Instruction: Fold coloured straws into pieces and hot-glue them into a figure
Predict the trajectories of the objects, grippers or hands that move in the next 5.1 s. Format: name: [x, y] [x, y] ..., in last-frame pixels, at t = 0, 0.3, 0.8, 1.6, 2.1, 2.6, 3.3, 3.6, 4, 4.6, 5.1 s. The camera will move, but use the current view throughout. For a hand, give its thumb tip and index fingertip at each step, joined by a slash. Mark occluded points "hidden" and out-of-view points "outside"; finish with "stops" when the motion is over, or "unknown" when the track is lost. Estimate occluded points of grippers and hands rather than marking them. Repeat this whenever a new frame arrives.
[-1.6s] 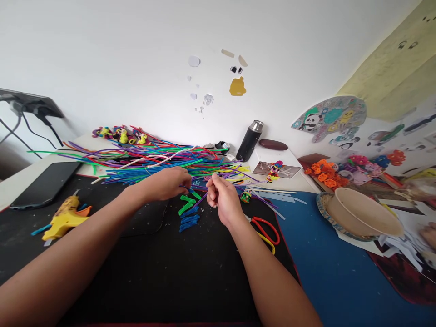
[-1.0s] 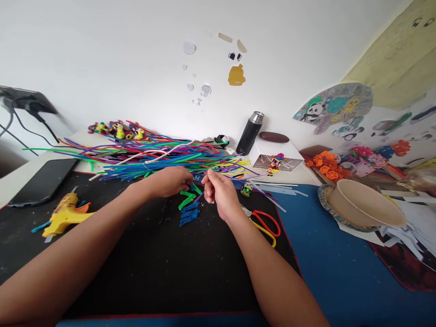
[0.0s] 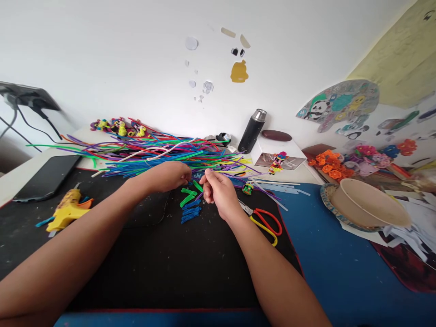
left hand: [185, 180]/[186, 184] [186, 185]/[185, 189] [188, 193]/[187, 196] [176, 190]/[181, 194] [185, 183]/[185, 184] [185, 183]/[183, 182] [184, 182]/[184, 182] [184, 180]/[184, 182] [184, 181]/[184, 182] [168, 152]/[171, 151] [172, 155]/[172, 158]
right hand: [205, 166]/[202, 183] [205, 166]/[201, 183] [204, 166]/[201, 184] [203, 167]/[200, 185] [203, 167]/[200, 185] [203, 167]/[200, 185] [201, 170]/[199, 187] [200, 170]/[199, 187] [194, 175]/[194, 192] [196, 174]/[195, 191] [191, 179]/[191, 196]

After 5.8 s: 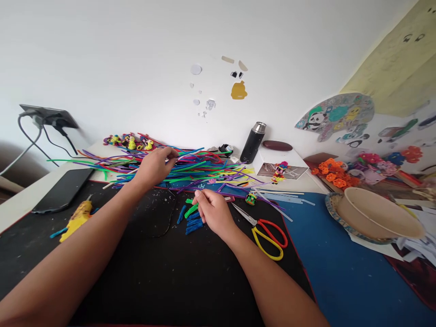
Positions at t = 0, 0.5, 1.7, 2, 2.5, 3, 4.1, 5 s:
long blue pipe cleaner: hidden [218, 184] [216, 182] [216, 184] [199, 209] [188, 211] [185, 218] [179, 224]
pile of multicoloured pipe cleaners: [176, 165] [176, 165] [176, 165] [170, 164] [172, 162] [166, 158] [171, 166] [171, 156]
left hand: [177, 160]/[178, 159] [188, 175]/[191, 178] [176, 180]/[183, 179] [172, 180]/[179, 164] [173, 171]/[180, 163] [173, 155]/[173, 155] [172, 176]/[179, 169] [174, 156]/[175, 151]
right hand: [196, 190]/[195, 205] [202, 183]/[200, 185] [246, 165]/[235, 179] [252, 166]/[242, 181] [235, 167]/[226, 187] [228, 170]/[220, 189] [218, 174]/[209, 194] [211, 178]/[203, 198]

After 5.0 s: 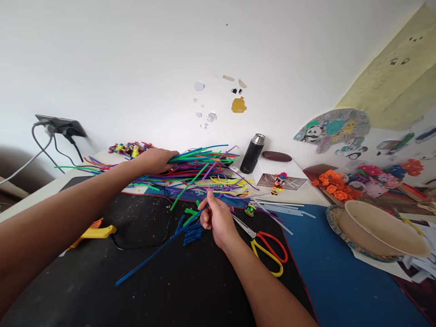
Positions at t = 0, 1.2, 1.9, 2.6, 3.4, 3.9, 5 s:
long blue pipe cleaner: [177, 234] [173, 238] [168, 244] [172, 240] [179, 233] [176, 238] [171, 244]
pile of multicoloured pipe cleaners: [172, 166] [170, 174] [172, 174] [180, 174] [207, 180] stops
left hand: [175, 165]/[176, 160] [191, 197]/[196, 176] [188, 189]/[198, 179] [194, 180]/[197, 170] [236, 177]/[237, 179] unknown
right hand: [210, 188]/[201, 208] [202, 192]/[193, 214] [196, 196]/[186, 219] [201, 190]/[191, 214] [196, 191]/[189, 217] [190, 196]/[183, 221] [186, 201]/[180, 224]

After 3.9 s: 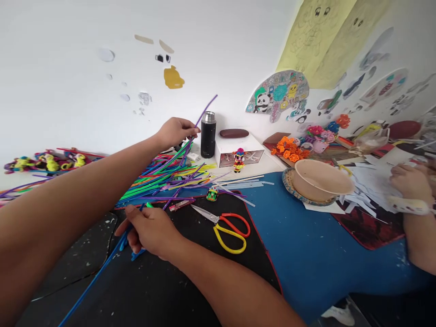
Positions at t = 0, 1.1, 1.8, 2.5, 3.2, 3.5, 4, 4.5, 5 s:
long blue pipe cleaner: [109, 261] [104, 269] [101, 274] [100, 277] [98, 279] [100, 276] [100, 277] stops
straight purple pipe cleaner: [176, 193] [176, 193] [176, 193] [176, 193] [176, 193] [177, 192] [186, 157] [151, 113] [139, 151]
right hand: [124, 203]/[117, 236] [123, 210]/[117, 240] [115, 216]/[113, 245] [108, 223]/[108, 254] [108, 223]/[105, 255] [109, 222]/[105, 254] [106, 226]/[106, 257] [106, 229]/[107, 258] [109, 222]/[112, 251]

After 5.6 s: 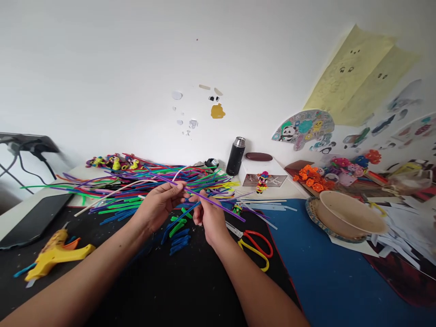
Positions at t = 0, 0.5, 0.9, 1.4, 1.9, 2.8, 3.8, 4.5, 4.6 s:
long blue pipe cleaner: [160, 238] hidden hidden hidden [165, 249] hidden [168, 225] [190, 197] [190, 196]
straight purple pipe cleaner: [201, 196] [192, 187] [190, 184] [195, 190] [193, 198] [195, 195] hidden hidden hidden
left hand: [184, 185]/[184, 184] [183, 183]/[181, 183] [180, 182]/[178, 183] [186, 185]/[185, 190] [190, 189]/[189, 197] [181, 186]/[186, 184] [186, 176]/[189, 177] [181, 207]/[180, 207] [182, 203]/[183, 201]
right hand: [200, 187]/[191, 202] [203, 186]/[192, 193] [203, 186]/[194, 190] [206, 184]/[207, 202] [201, 186]/[203, 204] [206, 186]/[208, 206] [191, 192]/[182, 208] [214, 181]/[203, 191] [213, 181]/[201, 189]

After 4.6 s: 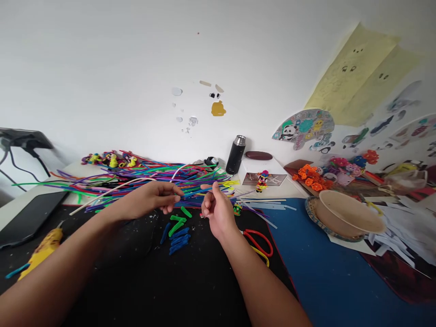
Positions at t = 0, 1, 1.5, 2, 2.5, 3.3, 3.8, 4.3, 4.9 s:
long blue pipe cleaner: [191, 195] [189, 191] [181, 211] [171, 223] [171, 213] [176, 194] [173, 196] [175, 191] [177, 193]
left hand: [182, 202]/[183, 200] [182, 180]/[179, 188] [189, 193]/[184, 199] [182, 185]/[175, 197] [183, 198]/[180, 196] [176, 177]/[166, 187] [173, 175]/[165, 188] [168, 172]/[164, 182] [170, 173]/[165, 182]
right hand: [215, 180]/[202, 188] [202, 187]/[198, 199] [187, 197]/[184, 212] [175, 209]/[178, 224] [169, 215]/[173, 231] [182, 201]/[183, 219] [176, 209]/[176, 224] [191, 193]/[175, 216] [191, 191]/[179, 212]

